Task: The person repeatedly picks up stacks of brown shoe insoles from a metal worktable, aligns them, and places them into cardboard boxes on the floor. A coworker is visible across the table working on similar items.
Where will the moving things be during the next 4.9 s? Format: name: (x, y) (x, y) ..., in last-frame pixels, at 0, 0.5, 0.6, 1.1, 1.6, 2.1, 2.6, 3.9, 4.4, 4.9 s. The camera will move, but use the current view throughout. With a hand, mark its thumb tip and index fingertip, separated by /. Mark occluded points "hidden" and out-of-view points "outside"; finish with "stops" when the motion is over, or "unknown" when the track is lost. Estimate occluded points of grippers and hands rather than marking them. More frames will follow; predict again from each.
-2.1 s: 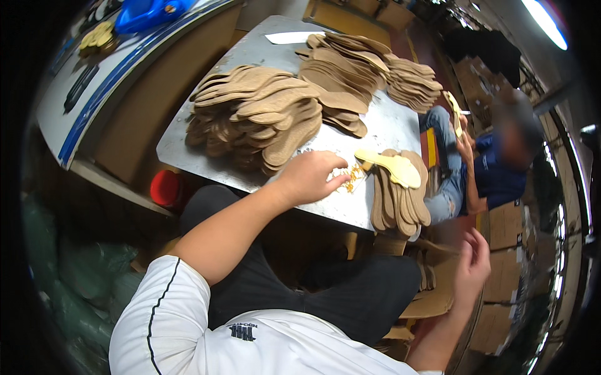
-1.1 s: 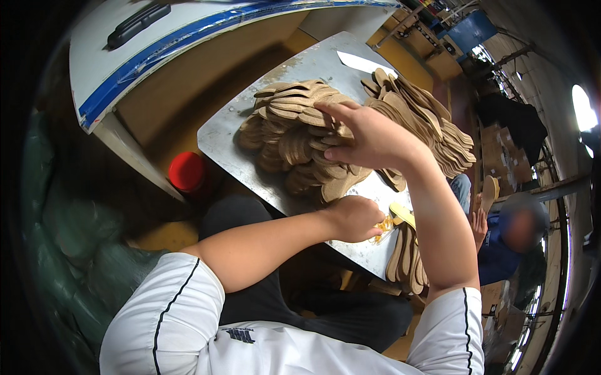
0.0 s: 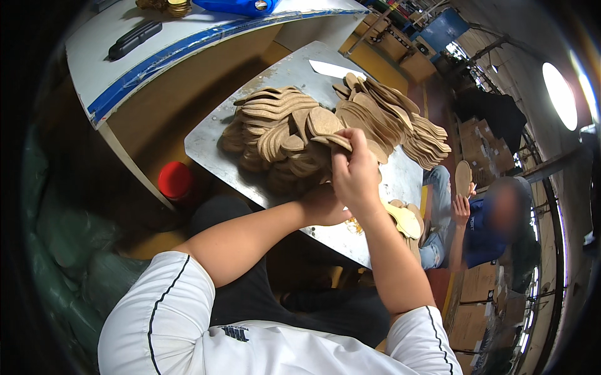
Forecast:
stack of brown insoles: (325, 128) (318, 126) (318, 125) (379, 135) (357, 195) (358, 216) (324, 215) (334, 205) (321, 203) (337, 198)
left hand: (358, 208)/(360, 193) (353, 206)/(356, 186) (353, 207)/(356, 186) (356, 216)/(356, 176) (356, 235)/(347, 214) (351, 249)/(350, 237) (368, 200)/(369, 204) (374, 224)/(367, 204) (357, 180)/(367, 189) (367, 192)/(361, 194)
right hand: (341, 149)/(342, 134) (314, 167)/(324, 137) (325, 160)/(330, 134) (425, 171)/(431, 160) (390, 208)/(393, 198) (383, 240)/(398, 227) (335, 265)/(366, 243) (335, 255)/(356, 241) (354, 224)/(339, 216) (364, 150)/(363, 139)

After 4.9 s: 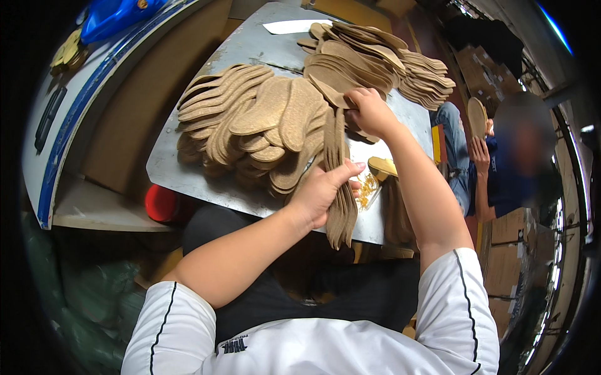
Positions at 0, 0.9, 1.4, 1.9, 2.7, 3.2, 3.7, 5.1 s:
stack of brown insoles: (338, 164) (338, 170) (337, 168) (341, 169) (350, 206) (349, 202) (349, 203) (356, 212)
stack of brown insoles: (340, 80) (346, 79) (345, 77) (386, 61) (372, 203) (365, 203) (366, 201) (372, 201)
left hand: (360, 164)/(355, 165) (368, 165)/(361, 168) (369, 165)/(360, 167) (368, 167)/(366, 166) (372, 210)/(369, 205) (369, 213)/(369, 202) (371, 217)/(371, 200) (371, 214)/(377, 198)
right hand: (351, 106)/(347, 93) (360, 95)/(370, 67) (355, 101)/(363, 80) (387, 80)/(400, 74) (399, 203)/(373, 196) (396, 207)/(370, 197) (403, 209)/(377, 189) (364, 234)/(374, 192)

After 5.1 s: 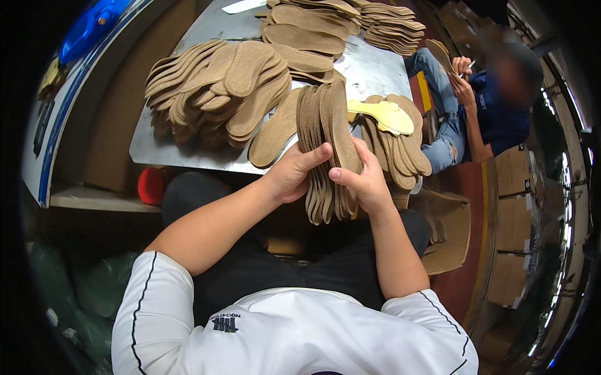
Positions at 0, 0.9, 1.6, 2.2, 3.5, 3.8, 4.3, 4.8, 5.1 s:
stack of brown insoles: (319, 150) (320, 144) (314, 141) (317, 138) (275, 160) (279, 154) (300, 163) (304, 166) (346, 189)
single brown insole: (344, 136) (351, 139) (353, 5) hidden hidden hidden hidden hidden hidden
yellow rubber band: hidden hidden hidden hidden hidden (322, 126) (321, 159) (295, 234) (392, 204)
left hand: (327, 144)/(341, 134) (332, 146)/(343, 134) (320, 127)/(333, 128) (311, 117)/(333, 119) (266, 146)/(283, 146) (274, 143)/(285, 140) (300, 167)/(301, 150) (309, 175)/(288, 157) (313, 201)/(319, 174)
right hand: (330, 172)/(341, 131) (354, 161)/(345, 119) (364, 32)/(361, 19) (339, 133)/(334, 117) (328, 147)/(327, 140) (324, 123)/(325, 121) (328, 156)/(329, 154) (272, 295)/(276, 283) (412, 143)/(405, 139)

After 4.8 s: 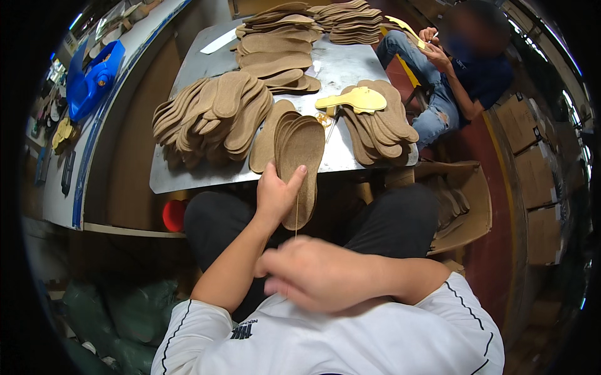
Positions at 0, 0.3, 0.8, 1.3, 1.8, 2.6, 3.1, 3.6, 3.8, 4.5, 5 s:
stack of brown insoles: (299, 164) (335, 171) (330, 194) (319, 182) (430, 259) (410, 336) (413, 337) (412, 330) (412, 330) (414, 327) (419, 324)
yellow rubber band: (297, 220) (376, 171) (394, 206) (408, 235) (418, 259) hidden hidden hidden hidden hidden hidden
left hand: (303, 170)/(284, 160) (310, 190)/(307, 163) (303, 199)/(300, 173) (302, 167)/(331, 170) (416, 264)/(417, 233) (295, 210)/(310, 189) (302, 231)/(315, 207) stops
right hand: (276, 271)/(279, 260) (373, 111)/(368, 110) (356, 170)/(354, 163) (392, 241)/(385, 238) (428, 272)/(420, 254) (409, 337)/(413, 345) (404, 328)/(416, 335) (407, 324)/(410, 338) (406, 323)/(403, 332) (410, 320)/(407, 335) (410, 312)/(418, 330)

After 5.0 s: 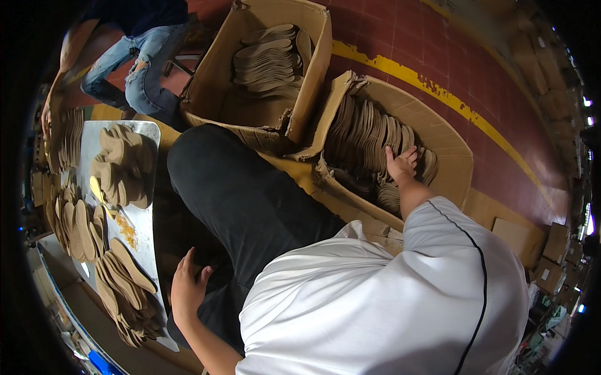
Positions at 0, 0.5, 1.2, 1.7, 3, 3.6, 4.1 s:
stack of brown insoles: hidden hidden hidden (102, 305) (109, 293) (109, 292) (96, 305)
left hand: (207, 270)/(190, 248) (196, 273)/(181, 255) (209, 275)/(195, 259) (164, 273)/(145, 253) (120, 286)/(122, 302) (120, 291)/(110, 298) (105, 303)/(106, 302)
right hand: (387, 147)/(416, 146) (390, 151)/(418, 141) (398, 178)/(411, 156) (334, 88)/(336, 77) (161, 272)/(155, 269) (157, 268)/(153, 265) (154, 262)/(149, 258)

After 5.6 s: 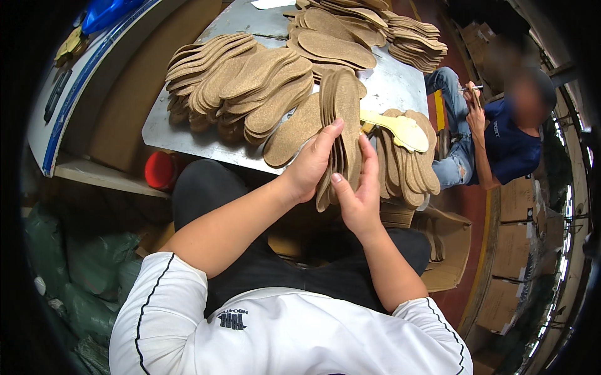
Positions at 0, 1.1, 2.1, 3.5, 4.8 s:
stack of brown insoles: (340, 136) (330, 121) (257, 82) (300, 96) (224, 37)
stack of brown insoles: (333, 49) (333, 49) (333, 50) (346, 109) (261, 75)
left hand: (334, 119)/(358, 127) (323, 111)/(356, 127) (290, 79)/(306, 90) (316, 100)/(345, 107) (217, 52)/(269, 39)
right hand: (333, 176)/(361, 138) (326, 175)/(359, 132) (338, 66)/(347, 55) (349, 107)/(348, 96) (333, 84)/(345, 65)

